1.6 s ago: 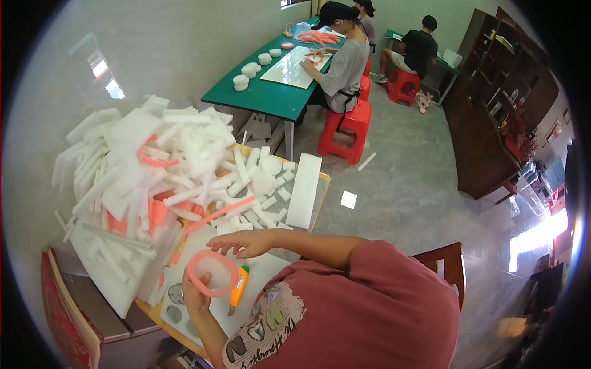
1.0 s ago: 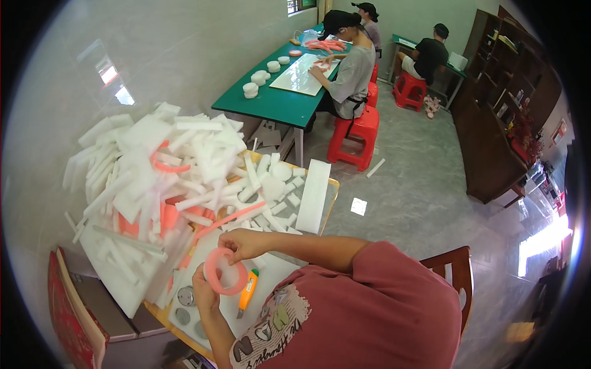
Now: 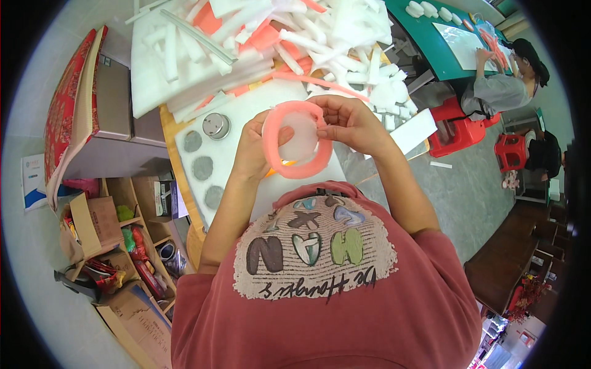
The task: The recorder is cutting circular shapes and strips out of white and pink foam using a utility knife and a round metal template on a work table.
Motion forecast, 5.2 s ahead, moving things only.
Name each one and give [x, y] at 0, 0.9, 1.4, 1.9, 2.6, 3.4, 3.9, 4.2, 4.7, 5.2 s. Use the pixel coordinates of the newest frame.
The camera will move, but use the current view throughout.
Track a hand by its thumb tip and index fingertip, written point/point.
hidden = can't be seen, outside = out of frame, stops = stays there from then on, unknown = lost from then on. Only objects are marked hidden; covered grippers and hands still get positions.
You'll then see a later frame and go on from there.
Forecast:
pink foam strip (joined as a ring): [296, 139] [286, 144] [282, 147] [323, 129] [344, 127] [386, 125] [392, 108] [384, 115] [378, 116] [384, 118]
white foam disc: [295, 137] [282, 143] [281, 148] [280, 153] [256, 144] [360, 79] stops
left hand: [293, 128]/[294, 113] [277, 136]/[277, 121] [279, 145]/[277, 123] [273, 152]/[279, 133] [240, 136]/[250, 136] [345, 72]/[338, 67] [386, 108]/[389, 91] [377, 102]/[373, 98] [370, 103]/[366, 108] [378, 102]/[379, 108]
right hand: [317, 134]/[304, 110] [306, 138]/[295, 111] [301, 134]/[293, 122] [304, 140]/[288, 133] [356, 125]/[362, 111] [404, 127]/[405, 118] [392, 118]/[390, 102] [386, 103]/[381, 92] [376, 97]/[373, 97] [383, 97]/[377, 103]

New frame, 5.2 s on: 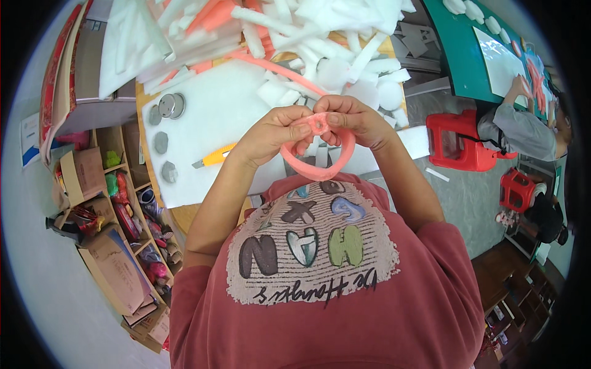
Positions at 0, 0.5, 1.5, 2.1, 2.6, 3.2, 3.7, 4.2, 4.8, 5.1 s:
pink foam strip (joined as a ring): [318, 147] [295, 147] [194, 153] [249, 144] [221, 139] [199, 141] [157, 133] [151, 136] [152, 137] [160, 141]
orange utility knife: [219, 156] [219, 156] [250, 126] [278, 200] [235, 187] [217, 194] [210, 200] [203, 192] [198, 195] [207, 196]
left hand: [312, 125]/[318, 129] [283, 141]/[282, 135] [204, 168]/[197, 156] [255, 168]/[253, 156] [222, 160]/[215, 146] [198, 165]/[192, 154] [180, 159]/[173, 159] [168, 165]/[168, 165] [170, 165]/[170, 165] [177, 169]/[179, 168]
right hand: [326, 117]/[318, 122] [298, 135]/[295, 122] [262, 134]/[268, 116] [283, 212]/[294, 188] [253, 205]/[253, 175] [239, 211]/[236, 181] [234, 213]/[228, 185] [231, 207]/[221, 177] [231, 207]/[216, 179] [236, 208]/[224, 180]

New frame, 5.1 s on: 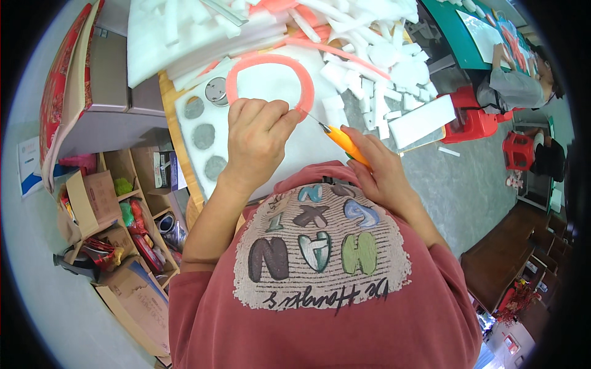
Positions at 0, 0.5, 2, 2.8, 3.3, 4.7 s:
pink foam strip (joined as a ring): [270, 88] [284, 98] [290, 93] [312, 111] [307, 129] [355, 48]
orange utility knife: [342, 141] [341, 142] [336, 131] [386, 96] [327, 95] [424, 52]
left hand: [288, 122]/[297, 116] [302, 128]/[306, 122] [303, 117]/[303, 110] [295, 100]/[299, 93] [316, 120]/[316, 112] [322, 44]/[325, 50]
right hand: [356, 162]/[348, 129] [354, 165]/[348, 131] [351, 157]/[345, 124] [354, 119]/[357, 93] [323, 129]/[323, 108] [417, 35]/[415, 43]

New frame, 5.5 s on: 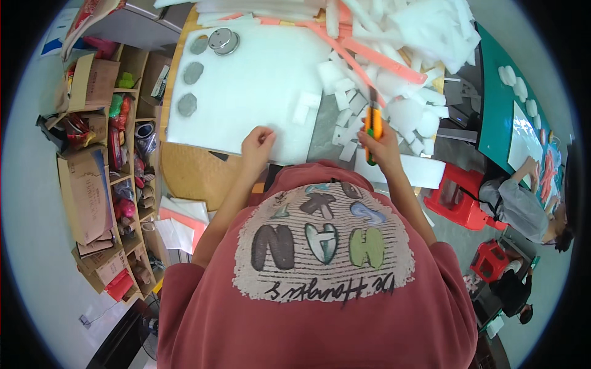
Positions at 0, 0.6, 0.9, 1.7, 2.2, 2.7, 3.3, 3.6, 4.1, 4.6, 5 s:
orange utility knife: [373, 125] [388, 128] [372, 110] [323, 119] [321, 138] [320, 134] [293, 102] [293, 99] [294, 98] [292, 98] [288, 95]
white foam sheet with round holes: [249, 92] [249, 92] [249, 92] [251, 91] [248, 107] [249, 103] stops
round metal template: [223, 42] [223, 42] [223, 42] [223, 42] [223, 42] [223, 42] [222, 48] [222, 48] [209, 50] [219, 48] [218, 49]
small white foam blocks: [305, 106] [332, 81] [329, 76] hidden hidden hidden hidden hidden hidden hidden hidden
left hand: [276, 133]/[270, 129] [348, 122]/[343, 103] [298, 109]/[295, 98] [194, 80]/[187, 70] [188, 98]/[182, 85] [192, 83]/[181, 69] [237, 61]/[223, 38] [239, 59]/[225, 38] [234, 52]/[225, 37] [233, 53]/[229, 40] [232, 54]/[228, 41]
right hand: [362, 133]/[367, 122] [374, 135]/[379, 121] [358, 124]/[362, 108] [316, 131]/[325, 118] [312, 148]/[324, 137] [314, 141]/[324, 128] [282, 106]/[293, 92] [283, 104]/[294, 91] [284, 101]/[294, 90] [282, 100]/[294, 88] [283, 92]/[290, 87]

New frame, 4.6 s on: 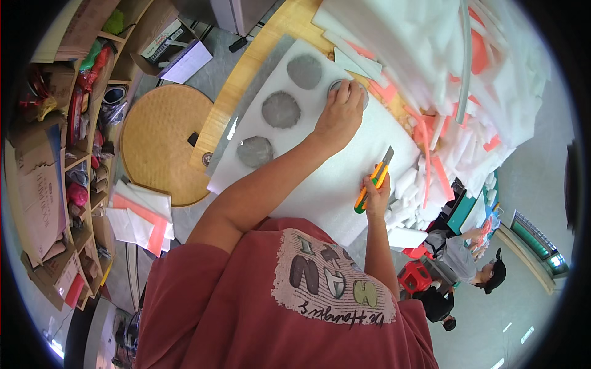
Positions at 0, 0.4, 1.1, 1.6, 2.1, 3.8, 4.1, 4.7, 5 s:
orange utility knife: [375, 179] [375, 177] [390, 144] [386, 124] [379, 122] [373, 103] stops
left hand: [354, 109]/[359, 90] [353, 109]/[359, 92] [341, 106]/[347, 89] [335, 102]/[343, 84] [340, 107]/[342, 84] [340, 108]/[344, 86] stops
right hand: [366, 177]/[376, 166] [375, 175]/[376, 167] [388, 158]/[392, 129] [388, 141]/[385, 112] [378, 130]/[378, 112] [385, 125]/[371, 103] [383, 125]/[371, 108] [384, 124]/[371, 111] [384, 126]/[372, 116]

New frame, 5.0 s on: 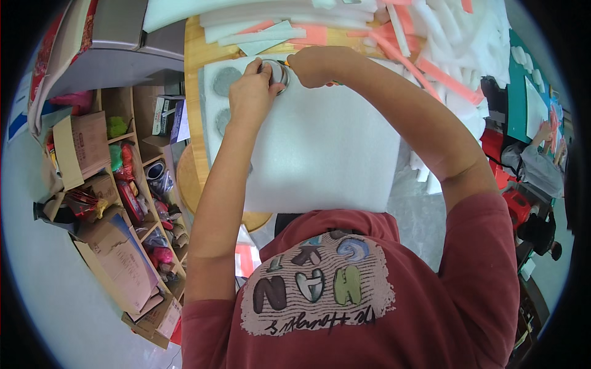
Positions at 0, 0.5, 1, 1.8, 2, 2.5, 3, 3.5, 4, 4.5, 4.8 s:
orange utility knife: [287, 64] [300, 68] [308, 75] [307, 90] [307, 95] [303, 103] [297, 110] [287, 116] [268, 117] [262, 115] [262, 113]
right hand: [317, 73]/[307, 73] [316, 69]/[311, 72] [319, 75]/[312, 75] [315, 95]/[311, 94] [315, 100]/[314, 107] [300, 106]/[304, 103] [295, 113]/[298, 111] [280, 112]/[287, 109] [253, 115]/[269, 111] [229, 117]/[260, 116] [228, 114]/[255, 113]

